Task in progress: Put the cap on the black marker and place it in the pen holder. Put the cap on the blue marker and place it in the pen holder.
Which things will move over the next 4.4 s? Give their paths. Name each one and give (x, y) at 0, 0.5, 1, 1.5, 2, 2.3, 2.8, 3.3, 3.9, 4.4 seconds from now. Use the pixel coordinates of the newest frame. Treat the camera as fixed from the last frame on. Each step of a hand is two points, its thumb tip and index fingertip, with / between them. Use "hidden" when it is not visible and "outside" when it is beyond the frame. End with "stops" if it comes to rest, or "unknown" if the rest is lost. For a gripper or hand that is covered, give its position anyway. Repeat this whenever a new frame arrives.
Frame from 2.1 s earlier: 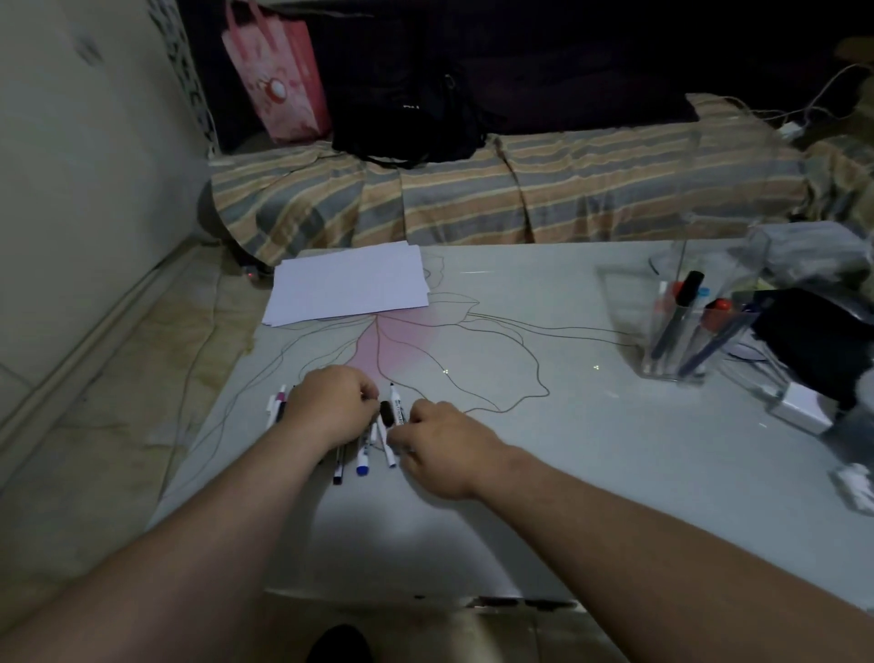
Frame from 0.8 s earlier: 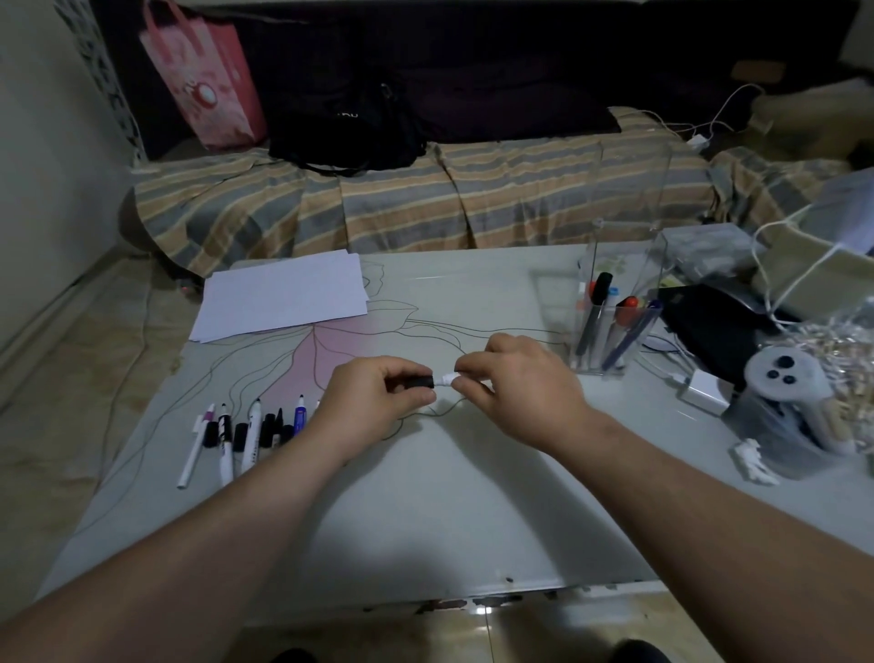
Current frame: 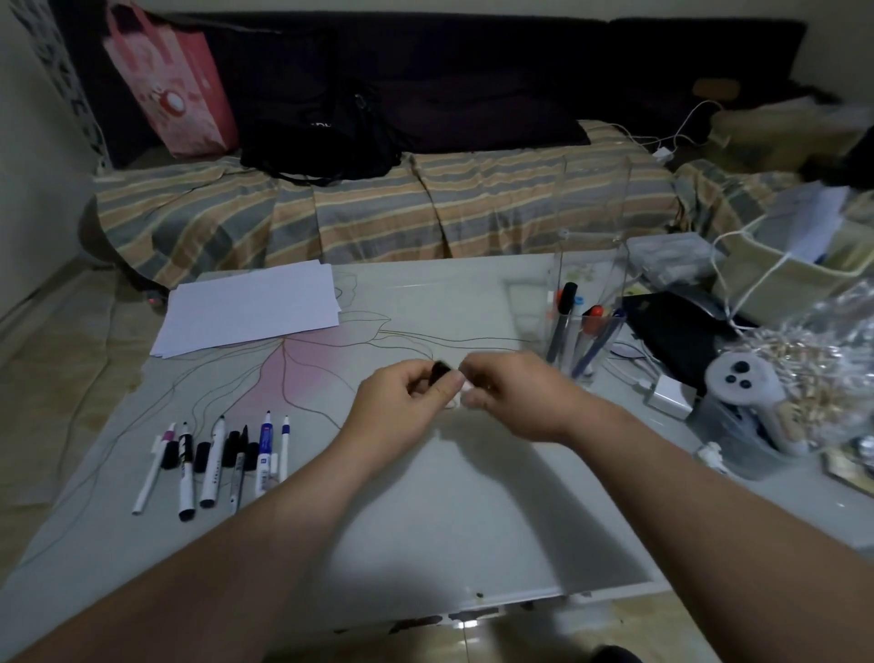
white marker with black tip: (464, 387) (602, 268) (620, 278) (622, 279) (586, 343) (581, 344) (573, 346) stops
black marker cap: (441, 372) (631, 249) (658, 235) (663, 238) (593, 303) stops
thin blue and white marker: (284, 450) (284, 450) (284, 450) (284, 450) (284, 450) (284, 450) (284, 450) (330, 435) (439, 383) (442, 391)
small white marker cap: (275, 462) (275, 462) (275, 462) (275, 462) (275, 462) (275, 462) hidden hidden (375, 394) (414, 390)
left hand: (459, 376)/(454, 387) (547, 440)/(550, 439) (522, 433)/(528, 434) (526, 432)/(532, 433) (522, 420)/(533, 424) (427, 413)/(479, 406) (246, 435)/(261, 435) (307, 462)/(291, 453) (380, 413)/(380, 397) (417, 394)/(425, 383)
right hand: (460, 394)/(471, 391) (618, 264)/(631, 234) (648, 248)/(665, 209) (643, 250)/(663, 221) (623, 330)/(595, 300) (538, 337)/(524, 297) (278, 488)/(270, 465) (349, 456)/(356, 446) (444, 381)/(449, 391) (440, 384)/(442, 384)

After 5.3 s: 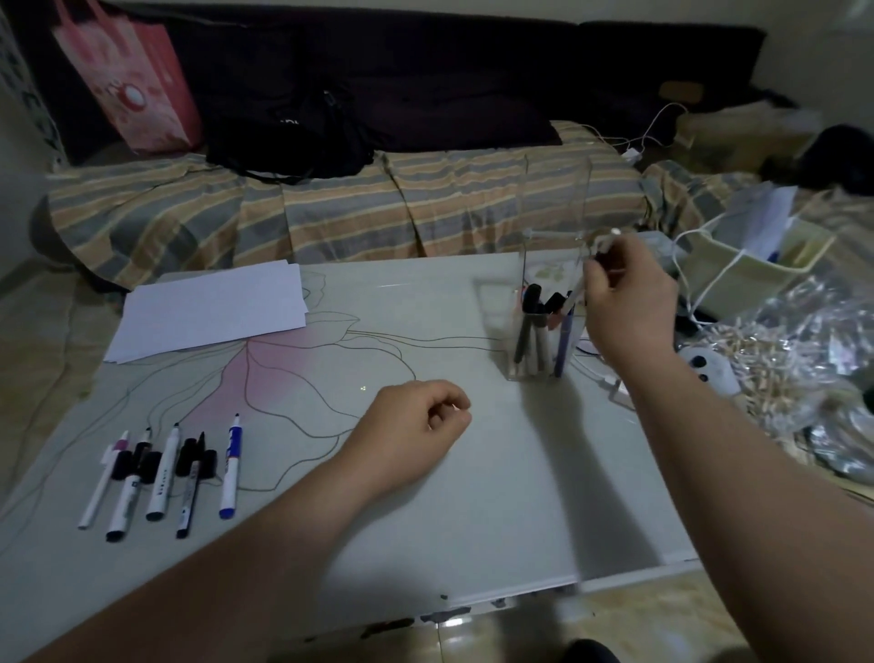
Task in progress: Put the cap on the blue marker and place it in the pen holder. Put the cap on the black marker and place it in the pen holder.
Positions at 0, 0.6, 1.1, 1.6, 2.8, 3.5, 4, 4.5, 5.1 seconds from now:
thin blue and white marker: (579, 284) (557, 335) hidden hidden hidden hidden hidden hidden hidden
thick blue and white marker: (231, 468) (231, 468) (231, 468) (252, 444) (367, 394) (581, 284) (554, 339) hidden hidden
black marker cap: (208, 463) (208, 463) hidden hidden (358, 388) (600, 243) (569, 300) hidden hidden
thin black marker: (190, 487) (190, 487) (190, 487) (190, 487) (190, 487) (190, 487) (190, 487) (190, 487) (285, 445)
thin black marker cap: (186, 457) (186, 457) (186, 457) (186, 457) (186, 457) (186, 457) (186, 457) (186, 457) (238, 450)
left hand: (463, 413)/(468, 411) (475, 429)/(482, 431) (241, 421)/(262, 411) (247, 476)/(252, 464) (373, 393)/(387, 380) (486, 433)/(497, 414) (437, 422)/(451, 416) (165, 441)/(178, 427) (239, 463)/(235, 453)
right hand: (597, 259)/(595, 258) (575, 320)/(554, 296) (305, 468)/(297, 450) (288, 467)/(302, 445) (388, 387)/(401, 386) (587, 268)/(591, 243) (572, 316)/(568, 273) (234, 489)/(221, 464) (325, 458)/(321, 440)

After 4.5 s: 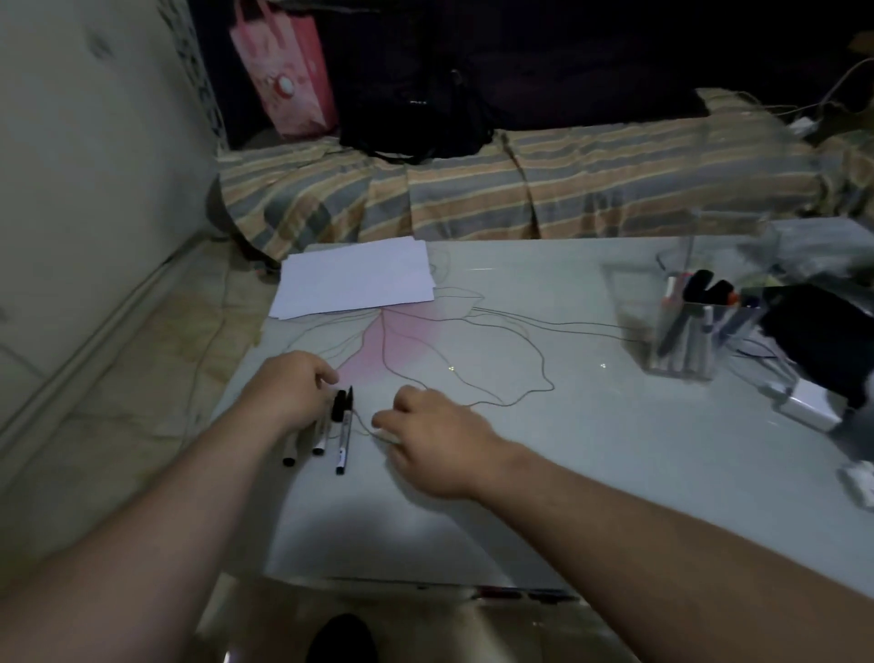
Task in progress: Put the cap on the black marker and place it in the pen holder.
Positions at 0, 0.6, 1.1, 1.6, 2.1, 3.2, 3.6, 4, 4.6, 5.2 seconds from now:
thin black marker: (344, 432) (437, 406) (537, 363) (533, 376) (555, 373) (739, 330) hidden hidden hidden hidden
thin black marker cap: (339, 406) (381, 406) (468, 383) (480, 376) (521, 377) (736, 292) hidden hidden hidden hidden
white marker with black tip: (322, 431) (322, 431) (322, 431) (322, 431) (322, 431) (322, 431) (322, 431) (322, 431) (409, 395) (493, 361)
black marker cap: (311, 410) (311, 410) (311, 410) (311, 410) (311, 410) (311, 410) (311, 410) (311, 410) (372, 390) (440, 368)
left hand: (328, 389)/(337, 379) (384, 417)/(380, 409) (461, 393)/(476, 382) (496, 384)/(506, 373) (535, 379)/(541, 381) (619, 420)/(628, 411) (532, 395)/(554, 396) (298, 381)/(317, 377) (345, 420)/(350, 406) (442, 386)/(448, 365)
right hand: (390, 439)/(376, 416) (462, 425)/(457, 408) (531, 358)/(525, 365) (522, 368)/(522, 369) (545, 371)/(546, 373) (760, 302)/(727, 290) (657, 319)/(627, 296) (360, 446)/(349, 424) (427, 415)/(424, 393) (488, 357)/(500, 366)

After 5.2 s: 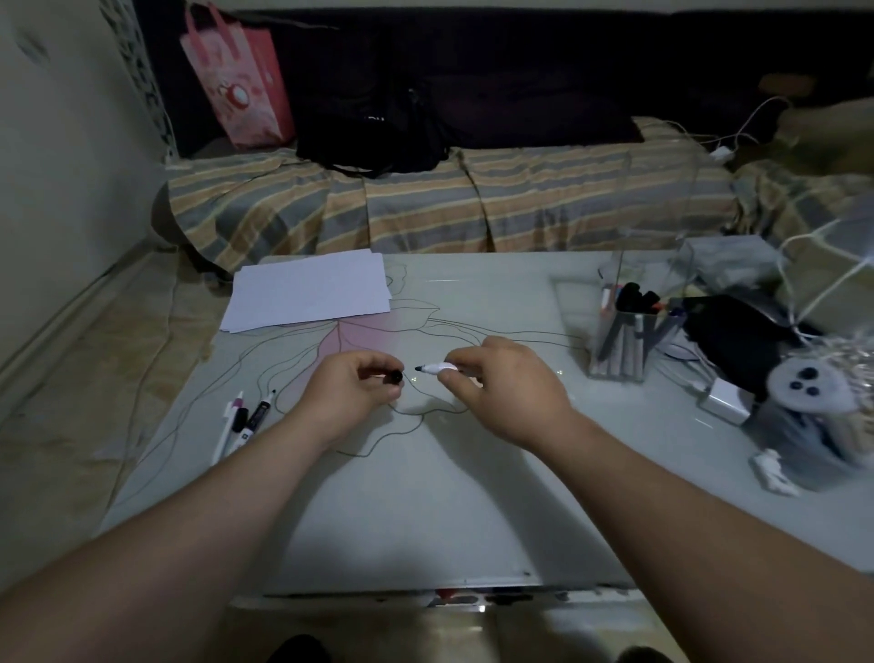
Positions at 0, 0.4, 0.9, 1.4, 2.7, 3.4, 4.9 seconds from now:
white marker with black tip: (442, 369) (460, 370) (481, 364) (495, 358) (646, 340) hidden hidden
black marker cap: (393, 377) (437, 371) hidden hidden (655, 298) hidden hidden
black and white marker: (253, 424) (253, 424) (253, 424) (253, 424) (253, 424) (253, 424) (468, 369)
black marker cap: (240, 420) (240, 420) (240, 420) (240, 420) (240, 420) hidden (401, 392)
left hand: (395, 395)/(400, 374) (445, 377)/(454, 366) (473, 351)/(459, 377) (481, 341)/(476, 371) (565, 428)/(585, 431) (234, 423)/(246, 423) (392, 398)/(408, 394)
right hand: (437, 365)/(450, 374) (456, 371)/(460, 371) (478, 364)/(474, 369) (486, 358)/(485, 361) (678, 326)/(654, 300) (402, 396)/(376, 378) (464, 371)/(468, 371)

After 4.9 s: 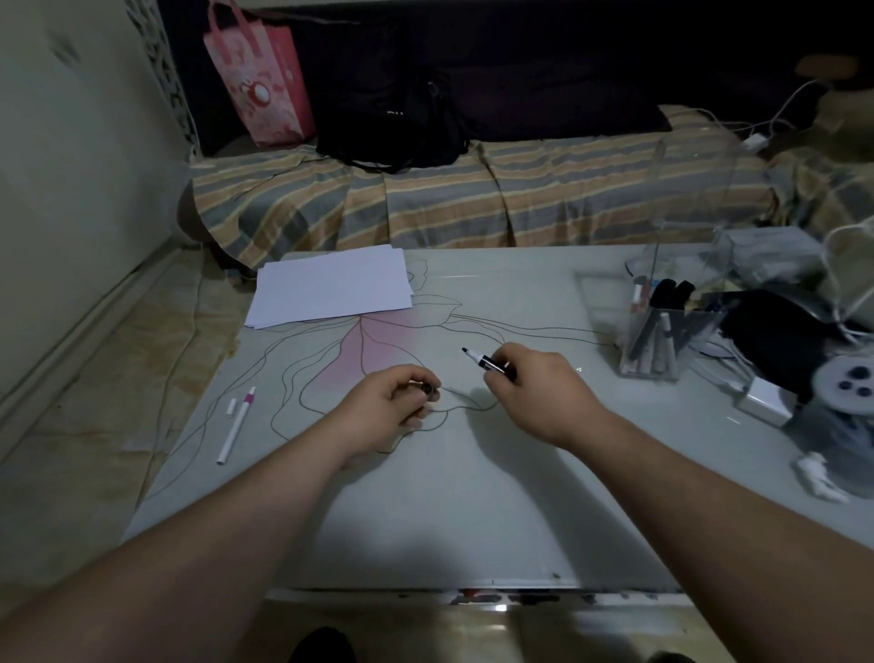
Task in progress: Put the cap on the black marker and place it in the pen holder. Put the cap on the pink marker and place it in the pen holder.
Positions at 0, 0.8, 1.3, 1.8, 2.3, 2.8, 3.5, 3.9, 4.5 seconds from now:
black and white marker: (494, 366) (500, 380) (501, 368) (495, 368) (511, 368) (648, 311) (679, 335) hidden hidden
black marker cap: (426, 388) (434, 387) (451, 365) (478, 366) (561, 316) (641, 269) (692, 292) hidden hidden
left hand: (417, 395)/(433, 391) (437, 397)/(441, 382) (439, 375)/(452, 365) (474, 364)/(477, 372) (498, 354)/(490, 371) (570, 372)/(567, 341) (586, 424)/(605, 410) (467, 381)/(484, 377) (275, 411)/(288, 403)
right hand: (490, 368)/(494, 368) (492, 379)/(496, 382) (489, 362)/(494, 366) (483, 369)/(491, 362) (499, 367)/(502, 362) (638, 298)/(621, 281) (711, 306)/(694, 290) (543, 339)/(521, 315) (404, 410)/(379, 396)

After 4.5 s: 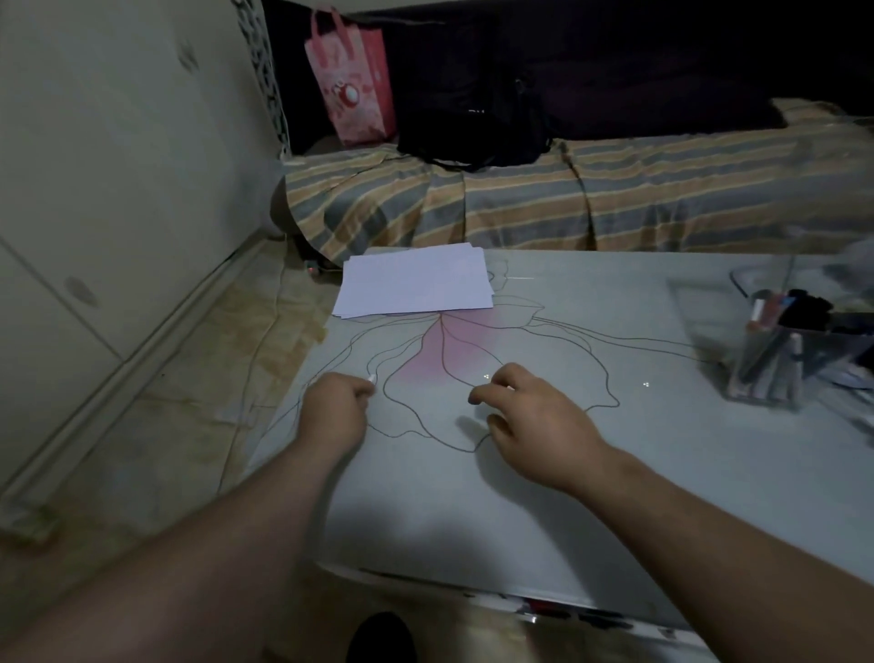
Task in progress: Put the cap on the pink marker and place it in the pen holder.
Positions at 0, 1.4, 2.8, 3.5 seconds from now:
thin pink and white marker: hidden (561, 409) (583, 377) outside
small white marker cap: hidden (516, 404) hidden outside
left hand: (362, 399)/(373, 393) (518, 404)/(524, 399) (572, 363)/(577, 379) (707, 412)/(712, 391)
right hand: (494, 411)/(469, 394) (573, 411)/(558, 405) (588, 372)/(585, 376) outside

